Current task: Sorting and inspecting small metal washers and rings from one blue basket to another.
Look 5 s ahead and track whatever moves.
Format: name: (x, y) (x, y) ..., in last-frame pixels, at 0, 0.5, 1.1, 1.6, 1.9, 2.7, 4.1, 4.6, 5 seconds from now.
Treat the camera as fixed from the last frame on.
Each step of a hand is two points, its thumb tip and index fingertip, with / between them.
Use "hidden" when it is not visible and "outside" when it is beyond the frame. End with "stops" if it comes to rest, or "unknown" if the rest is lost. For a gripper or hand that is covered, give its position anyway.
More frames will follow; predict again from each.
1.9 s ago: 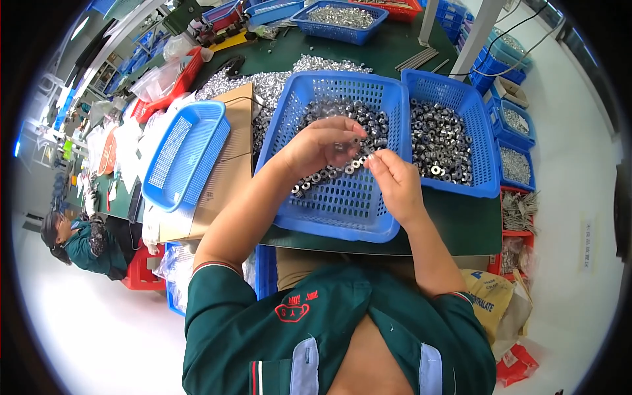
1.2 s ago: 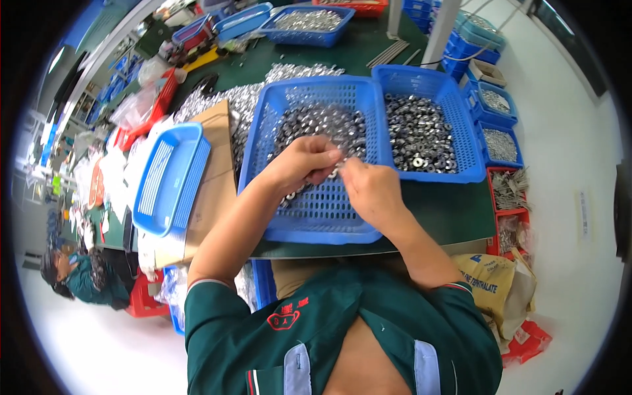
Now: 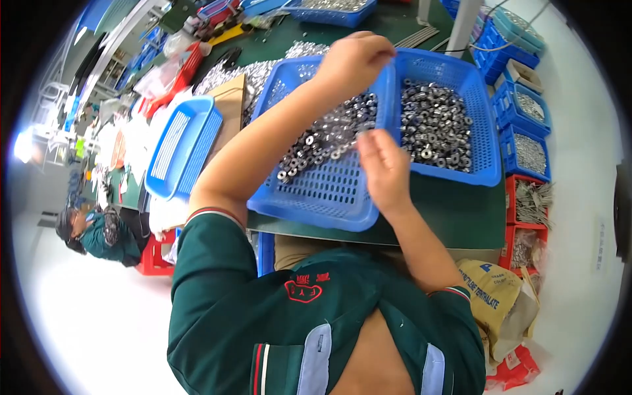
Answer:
thin metal rod tool: (362, 133) (355, 135) (353, 136) (340, 148) (340, 144) (336, 150) (341, 140) (336, 146) (342, 140)
small metal ring: hidden hidden (343, 164) (337, 144) (330, 141) (331, 146) (338, 135) (337, 140) (327, 138)
left hand: (390, 58)/(393, 53) (338, 163)/(331, 152) (342, 173)/(344, 159) (336, 154)/(342, 140) (329, 153)/(340, 138) (328, 146)/(336, 152) (331, 127)/(345, 134) (338, 132)/(332, 144) (328, 126)/(331, 131)
right hand: (357, 141)/(358, 149) (352, 145)/(352, 152) (352, 145)/(352, 152) (341, 150)/(347, 157) (340, 150)/(344, 153) (334, 154)/(345, 160) (341, 148)/(345, 154) (336, 153)/(347, 159) (339, 146)/(347, 155)

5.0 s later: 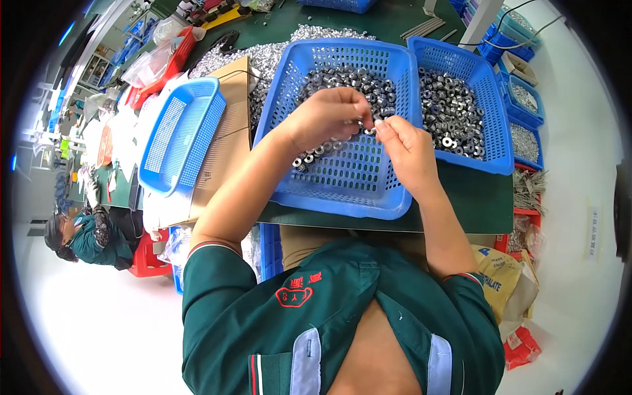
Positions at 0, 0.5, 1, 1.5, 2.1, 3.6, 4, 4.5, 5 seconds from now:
thin metal rod tool: (377, 122) (372, 129) (375, 127) (371, 130) (365, 126) (377, 128) stops
left hand: (364, 107)/(366, 112) (338, 145)/(338, 141) (361, 124)/(363, 124) (363, 121)/(371, 121) (362, 114)/(367, 113) (343, 145)/(347, 140) (348, 143)/(353, 137) (359, 145)/(361, 139) (361, 110)/(357, 113)

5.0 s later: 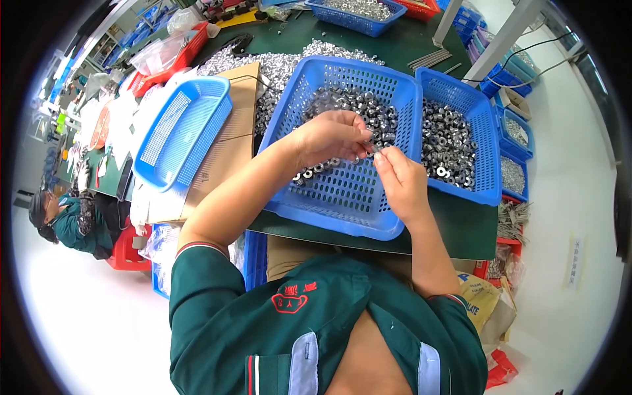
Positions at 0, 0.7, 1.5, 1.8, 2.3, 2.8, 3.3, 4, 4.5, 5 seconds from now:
left hand: (368, 132)/(363, 135) (372, 144)/(366, 151) (360, 161)/(355, 154) (366, 138)/(373, 136) (370, 145)/(364, 149) (370, 139)/(370, 139) (346, 151)/(347, 145) (363, 133)/(370, 133) (371, 141)/(369, 147) (376, 135)/(365, 145)

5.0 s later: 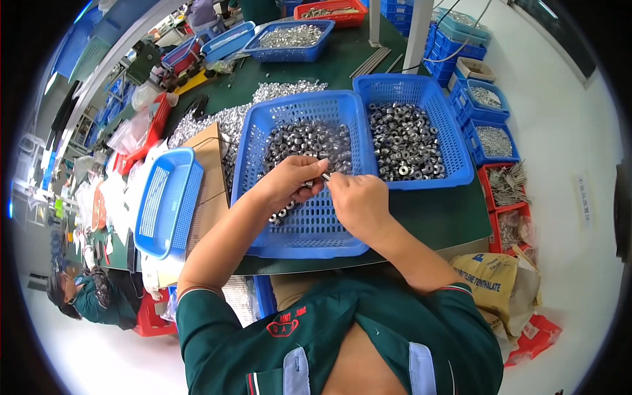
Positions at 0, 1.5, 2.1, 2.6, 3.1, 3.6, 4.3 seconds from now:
thin metal rod tool: (327, 177) (348, 163) (341, 165) (340, 172) (334, 173) (329, 181) (327, 178)
small metal ring: hidden hidden hidden (338, 169) (329, 170) (324, 178) (323, 176)
left hand: (326, 161)/(320, 174) (329, 163)/(333, 151) (324, 190)/(330, 182) (328, 173)/(333, 166) (323, 178)/(326, 165) (323, 171)/(325, 176) (322, 170)/(324, 173)
right hand: (331, 186)/(341, 191) (347, 173)/(347, 178) (341, 174)/(346, 178) (339, 178)/(343, 181) (335, 179)/(339, 182) (329, 187)/(339, 191) (329, 184)/(340, 189)

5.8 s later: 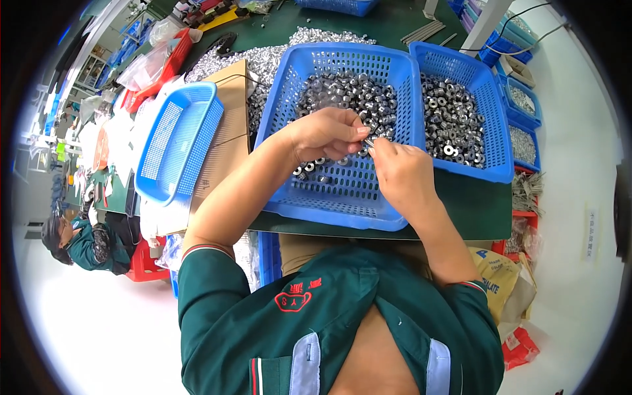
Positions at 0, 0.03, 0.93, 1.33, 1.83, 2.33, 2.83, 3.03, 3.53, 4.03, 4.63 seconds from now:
thin metal rod tool: (369, 143) (369, 144) (373, 140) (372, 140) (377, 138) (373, 143) (365, 143) (366, 140) (353, 154) (393, 129) (385, 134)
small metal ring: hidden hidden hidden hidden (370, 133) (369, 141) (361, 138) (366, 136) (446, 100) hidden hidden
left hand: (365, 130)/(359, 135) (365, 130)/(359, 135) (327, 192)/(330, 175) (326, 181)/(326, 174) (363, 128)/(360, 127) (368, 134)/(364, 134) (367, 129)/(353, 136) (371, 124)/(354, 132) (439, 107)/(447, 102) (374, 104)/(375, 98) (346, 155)/(352, 149)
right hand: (372, 151)/(383, 157) (372, 151)/(382, 158) (375, 145)/(385, 154) (374, 146)/(385, 154) (381, 143)/(385, 151) (374, 150)/(384, 157) (369, 155)/(376, 159) (370, 154)/(376, 159) (357, 159)/(364, 158) (392, 135)/(393, 141) (385, 141)/(388, 146)

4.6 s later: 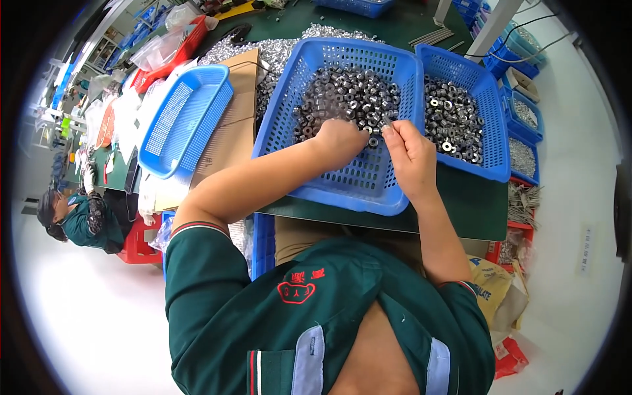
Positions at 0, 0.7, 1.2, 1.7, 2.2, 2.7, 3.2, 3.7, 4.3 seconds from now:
thin metal rod tool: (387, 123) (379, 128) (372, 133) (376, 129) (375, 130) (375, 129) (372, 135) (382, 127) (385, 126)
small metal ring: hidden (376, 122) (370, 128) (359, 119) hidden hidden hidden hidden hidden
left hand: (347, 146)/(354, 140) (369, 117)/(374, 115) (372, 120)/(364, 129) (361, 124)/(359, 119) (348, 150)/(352, 140) (368, 109)/(372, 113) (373, 123)/(367, 131) (377, 120)/(378, 121) (363, 147)/(362, 138)
right hand: (387, 130)/(389, 135) (380, 133)/(386, 140) (375, 140)/(385, 147) (378, 132)/(384, 143) (377, 133)/(384, 143) (377, 134)/(380, 139) (373, 141)/(384, 146) (379, 134)/(385, 143) (386, 131)/(387, 139)

